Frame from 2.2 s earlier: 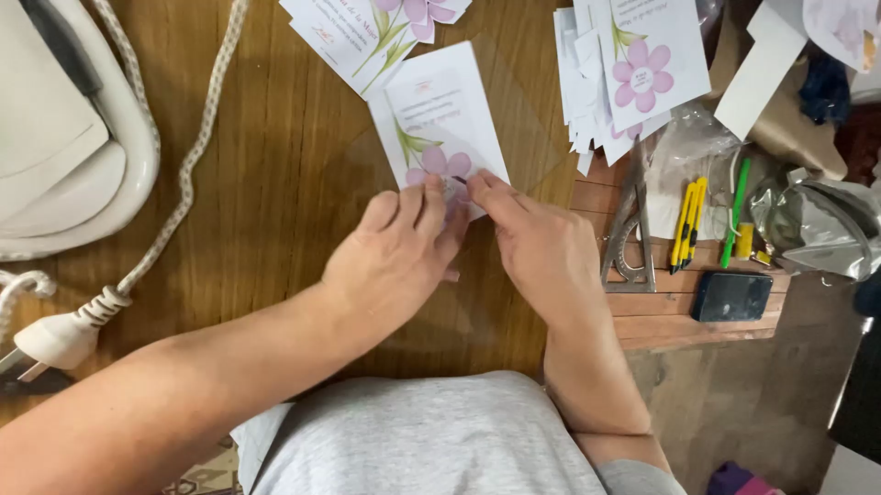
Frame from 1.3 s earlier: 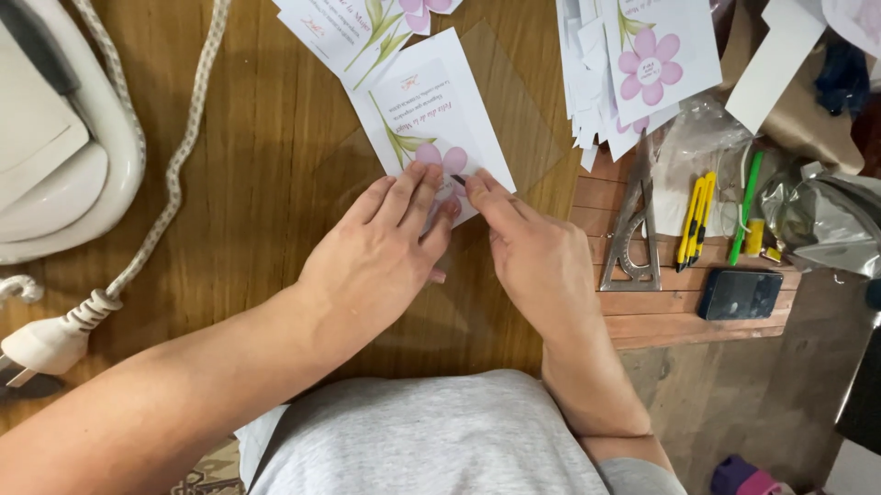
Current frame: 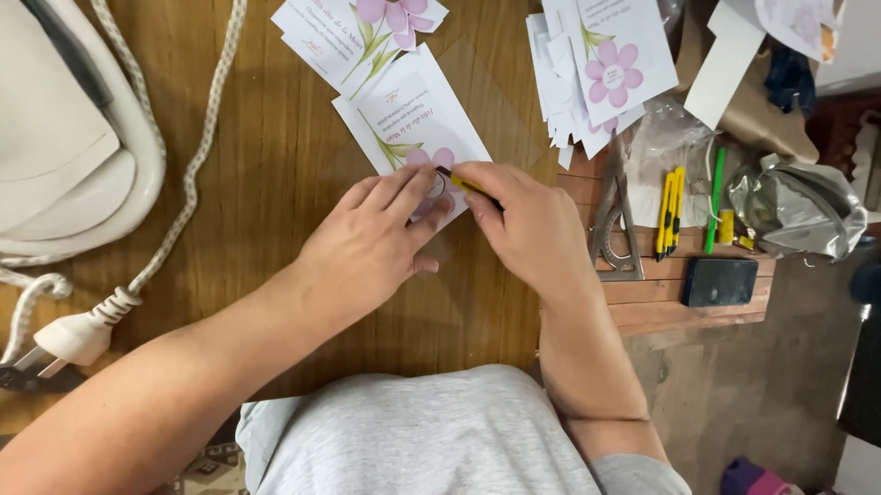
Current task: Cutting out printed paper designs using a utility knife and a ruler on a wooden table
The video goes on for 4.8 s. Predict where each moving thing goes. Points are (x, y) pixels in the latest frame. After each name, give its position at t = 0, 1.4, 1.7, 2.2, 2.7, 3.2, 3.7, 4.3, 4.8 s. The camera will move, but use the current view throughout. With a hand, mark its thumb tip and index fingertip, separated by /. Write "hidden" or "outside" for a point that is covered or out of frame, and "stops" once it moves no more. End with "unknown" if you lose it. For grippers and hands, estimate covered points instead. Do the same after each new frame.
white card with pink flower: (413, 138) (453, 146) (452, 146) (453, 150) (450, 150) (472, 140) (454, 150) (440, 145) (439, 144)
yellow utility knife: (469, 188) (500, 167) (500, 165) (503, 165) (503, 170) (564, 202) (530, 191) (468, 188) (463, 187)
small round paper cutout: hidden hidden hidden hidden hidden (477, 203) (594, 179) stops
left hand: (436, 263)/(447, 198) (435, 236)/(443, 195) (424, 230)/(427, 192) (414, 222)/(412, 212) (411, 236)/(404, 212) (521, 231)/(502, 178) (450, 221)/(468, 142) (439, 223)/(453, 147) (439, 222)/(450, 147)
right hand: (475, 198)/(455, 167) (467, 200)/(497, 154) (469, 202)/(498, 155) (469, 202)/(501, 155) (468, 202)/(498, 157) (512, 216)/(523, 193) (534, 209)/(533, 180) (486, 209)/(463, 183) (490, 212)/(464, 181)

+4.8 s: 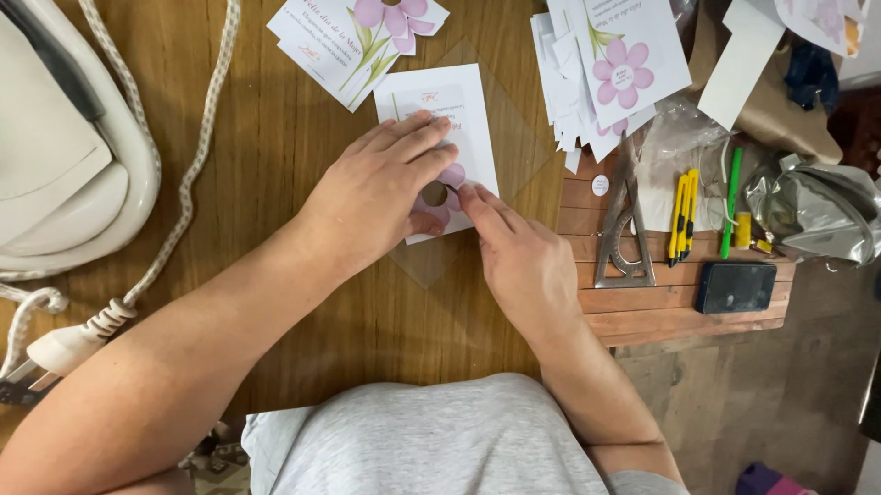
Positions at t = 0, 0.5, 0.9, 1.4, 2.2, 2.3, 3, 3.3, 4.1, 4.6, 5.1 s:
white card with pink flower: (436, 153) (436, 152) (435, 151) (436, 151) (436, 151) (435, 151) (439, 152) (448, 153) (448, 153) (448, 144) (451, 141)
yellow utility knife: (461, 197) (457, 196) (456, 197) (456, 197) (455, 199) (456, 200) (496, 231) (523, 256) (516, 100) (580, 167) (459, 205)
left hand: (438, 232)/(448, 155) (439, 232)/(446, 157) (442, 233)/(446, 157) (448, 220)/(450, 150) (448, 220)/(450, 149) (447, 220)/(449, 151) (467, 232)/(470, 187) (435, 245)/(444, 253) (449, 302)/(458, 238) (411, 260)/(414, 211) (434, 224)/(407, 122)
right hand: (490, 222)/(462, 191) (486, 227)/(459, 194) (485, 230)/(459, 197) (485, 241)/(461, 202) (483, 249)/(465, 200) (487, 247)/(464, 203) (510, 248)/(501, 218) (533, 268)/(518, 246) (478, 127)/(514, 98) (583, 185)/(581, 155) (491, 236)/(469, 201)

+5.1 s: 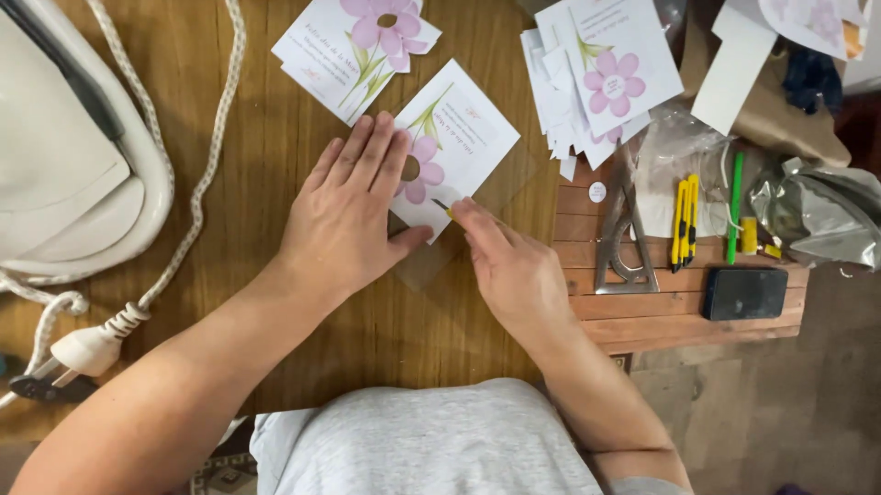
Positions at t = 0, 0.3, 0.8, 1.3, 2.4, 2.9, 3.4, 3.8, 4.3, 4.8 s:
white card with pink flower: (443, 151) (442, 149) (443, 148) (445, 149) (430, 165) (405, 170) (396, 165) stops
yellow utility knife: (452, 212) (445, 212) (443, 212) (443, 211) (530, 220) (491, 240) (456, 228) stops
left hand: (428, 231)/(400, 134) (429, 232)/(401, 133) (430, 233)/(401, 133) (428, 234)/(400, 132) (411, 211)/(382, 163) (413, 238)/(418, 187) (412, 241)/(410, 182) stops
right hand: (483, 242)/(460, 207) (477, 235)/(451, 207) (474, 236)/(450, 206) (485, 240)/(449, 211) (534, 250)/(534, 200) (498, 265)/(498, 225) (479, 260)/(464, 230) (477, 260)/(463, 227) (478, 268)/(458, 232) (476, 269)/(460, 237)

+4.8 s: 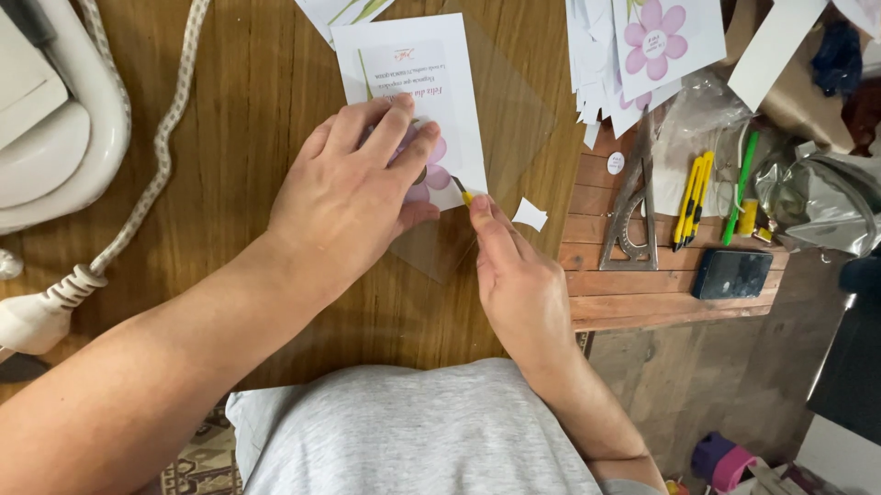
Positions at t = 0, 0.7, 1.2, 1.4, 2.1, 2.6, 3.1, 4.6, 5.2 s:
yellow utility knife: (468, 198) (463, 212) (498, 247) (484, 233) (440, 212) (435, 213) (434, 211) (448, 212) (527, 192)
white paper scrap: hidden hidden (484, 184) (485, 183) (586, 175) stops
left hand: (422, 206)/(426, 134) (437, 200)/(426, 129) (432, 202)/(431, 128) (430, 201)/(433, 132) (398, 210)/(426, 138) (400, 200)/(426, 138) (401, 201)/(425, 137) (403, 200)/(423, 135) (407, 214)/(419, 153)
right hand: (490, 242)/(477, 206) (474, 271)/(471, 221) (499, 280)/(508, 237) (477, 247)/(496, 196) (469, 241)/(451, 209) (466, 244)/(442, 212) (473, 248)/(442, 210) (514, 227)/(452, 215) (551, 222)/(539, 196)

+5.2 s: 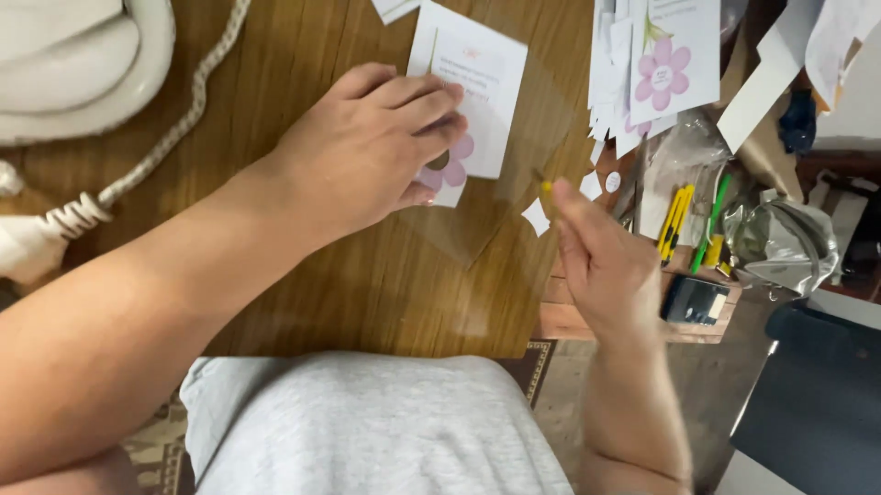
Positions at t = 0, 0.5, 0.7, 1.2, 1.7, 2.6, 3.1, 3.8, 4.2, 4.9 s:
white card with pink flower: (458, 103) (445, 112) (445, 111) (442, 110) (440, 111) (442, 113) (443, 114) (444, 103) stops
yellow utility knife: (548, 188) (501, 219) (495, 216) (491, 206) (488, 206) (489, 212) (488, 218) (534, 245) (533, 217) (475, 213)
white paper scrap: (535, 216) (535, 216) (535, 216) (535, 216) (535, 216) (535, 216) (535, 216) (535, 216) (537, 202) (573, 222)
left hand: (428, 195)/(453, 135) (447, 190)/(452, 134) (448, 190)/(465, 136) (447, 196)/(465, 131) (443, 198)/(462, 126) (446, 199)/(459, 124) (451, 186)/(463, 122) (447, 196)/(465, 119) (443, 199)/(467, 125) (444, 179)/(469, 121)
right hand: (565, 219)/(560, 192) (508, 250)/(511, 211) (507, 245)/(502, 212) (506, 241)/(500, 210) (507, 243)/(494, 213) (506, 250)/(499, 217) (493, 264)/(497, 221) (532, 268)/(547, 232) (538, 231)/(557, 200) (486, 247)/(483, 213)

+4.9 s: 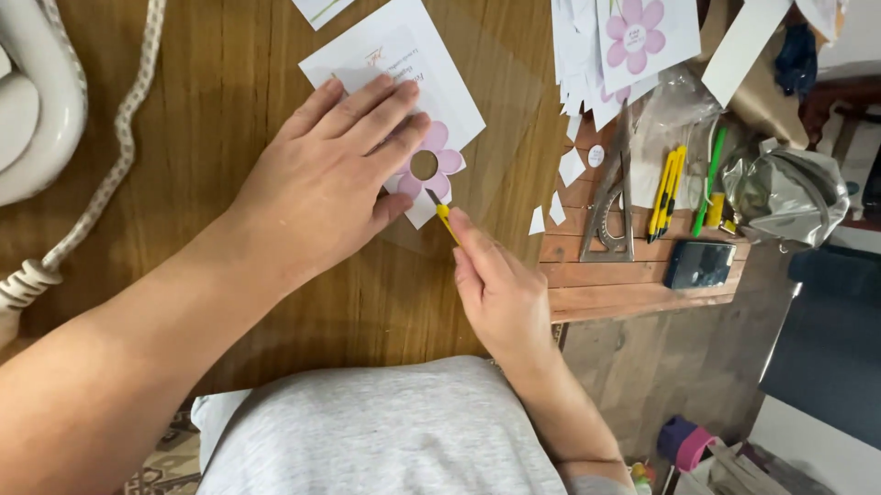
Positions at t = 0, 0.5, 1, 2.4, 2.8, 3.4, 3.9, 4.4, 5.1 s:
yellow utility knife: (446, 217) (441, 213) (439, 211) (476, 225) (518, 230) (472, 206) (468, 198) (465, 199) (461, 206)
right hand: (463, 250)/(453, 217) (463, 251)/(450, 219) (466, 255)/(450, 218) (532, 237)/(483, 230) (518, 251)/(521, 213) (484, 238)/(478, 201) (483, 237)/(475, 202) (481, 243)/(471, 209) (467, 255)/(466, 215)

